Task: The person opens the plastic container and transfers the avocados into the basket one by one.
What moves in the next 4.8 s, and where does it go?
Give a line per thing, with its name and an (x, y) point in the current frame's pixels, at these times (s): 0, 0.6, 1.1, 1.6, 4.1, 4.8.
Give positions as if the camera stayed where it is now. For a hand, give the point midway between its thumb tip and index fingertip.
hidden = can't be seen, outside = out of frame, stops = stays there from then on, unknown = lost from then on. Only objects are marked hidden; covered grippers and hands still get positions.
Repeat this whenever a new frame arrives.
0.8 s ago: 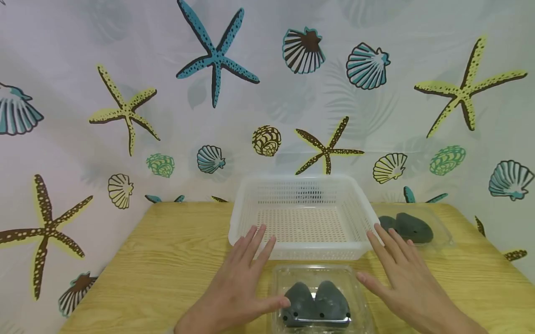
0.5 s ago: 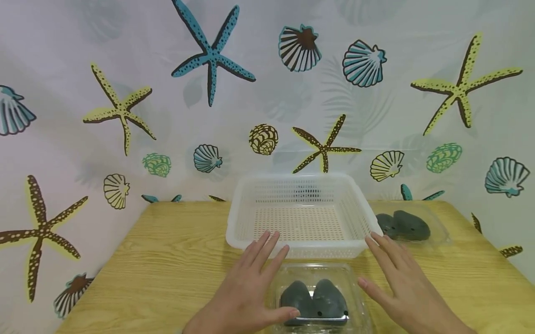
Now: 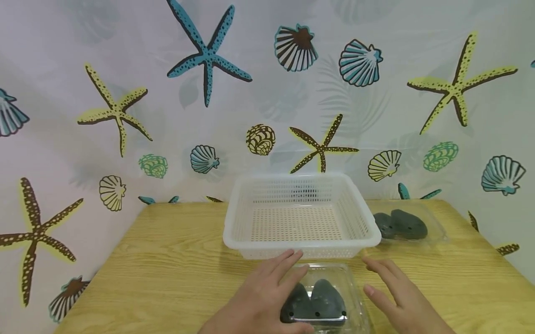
left hand: (311, 289) (321, 302) (327, 313) (331, 314) (327, 312) (322, 297)
right hand: (358, 264) (351, 275) (355, 288) (359, 291) (356, 298) (357, 297)

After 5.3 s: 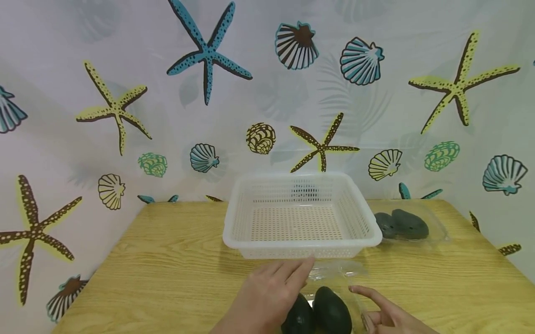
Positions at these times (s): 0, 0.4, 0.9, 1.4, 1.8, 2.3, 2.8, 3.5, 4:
clear plastic clamshell container: (320, 296) (318, 291) (315, 287) (311, 285) stops
dark green avocado: (332, 312) (332, 312) (332, 312) (332, 312) (332, 312) (327, 315) (322, 318) (319, 317) (326, 313)
left hand: (308, 264) (297, 256) (284, 259) (282, 273) (292, 288) (289, 300) (287, 304) stops
right hand: (357, 298) (356, 299) (355, 301) (353, 294) (348, 281) (314, 305) (307, 316) (303, 306) (310, 300)

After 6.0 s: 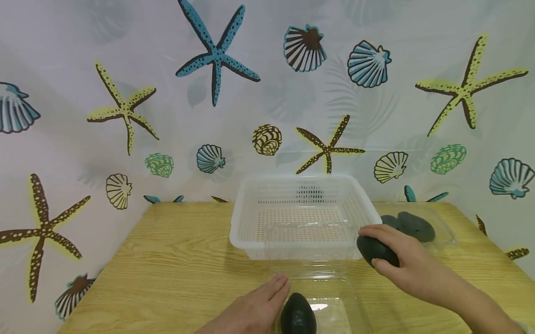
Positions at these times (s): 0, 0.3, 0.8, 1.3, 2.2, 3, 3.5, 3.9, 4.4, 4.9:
dark green avocado: (378, 251) (375, 242) (363, 227) (357, 223) (344, 229) (335, 233) stops
right hand: (360, 241) (357, 231) (348, 217) (344, 213) (328, 225) (329, 225) (345, 212) (355, 214) (363, 229) (366, 247)

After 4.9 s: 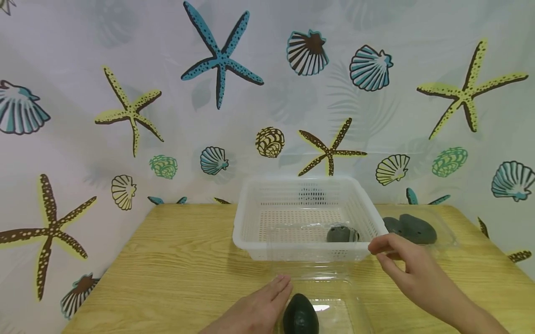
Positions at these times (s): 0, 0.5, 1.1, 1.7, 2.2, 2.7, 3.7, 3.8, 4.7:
dark green avocado: (300, 316) (300, 316) (300, 316) (300, 316) (301, 317) (305, 320) (312, 324) stops
right hand: (368, 248) (361, 265) (335, 288) (313, 305) (302, 314) (305, 317) (297, 319) stops

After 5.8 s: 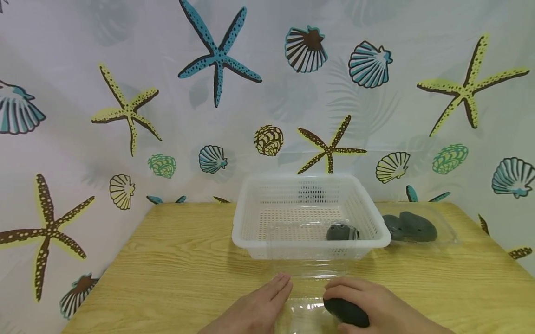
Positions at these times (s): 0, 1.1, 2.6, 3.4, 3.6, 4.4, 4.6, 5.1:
dark green avocado: (346, 312) (382, 301) (377, 240) (360, 224) (355, 220) (340, 222) (338, 221) (341, 213)
right hand: (327, 305) (356, 289) (358, 235) (347, 221) (341, 219) (331, 222) (330, 219) (336, 210)

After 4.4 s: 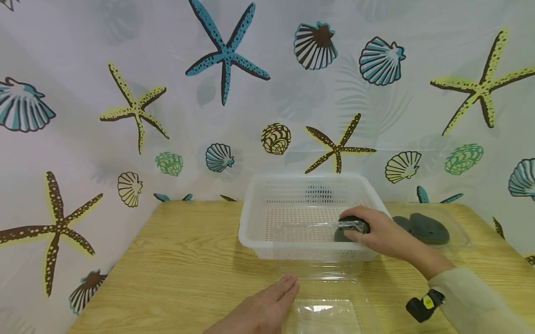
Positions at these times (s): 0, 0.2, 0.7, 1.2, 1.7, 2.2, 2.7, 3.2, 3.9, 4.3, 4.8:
dark green avocado: (354, 225) (352, 224) (354, 216) (356, 218) (278, 210) stops
right hand: (339, 222) (338, 220) (345, 210) (346, 216) (347, 222) (359, 223) (370, 236) (372, 258) (356, 291) (354, 297) (357, 301)

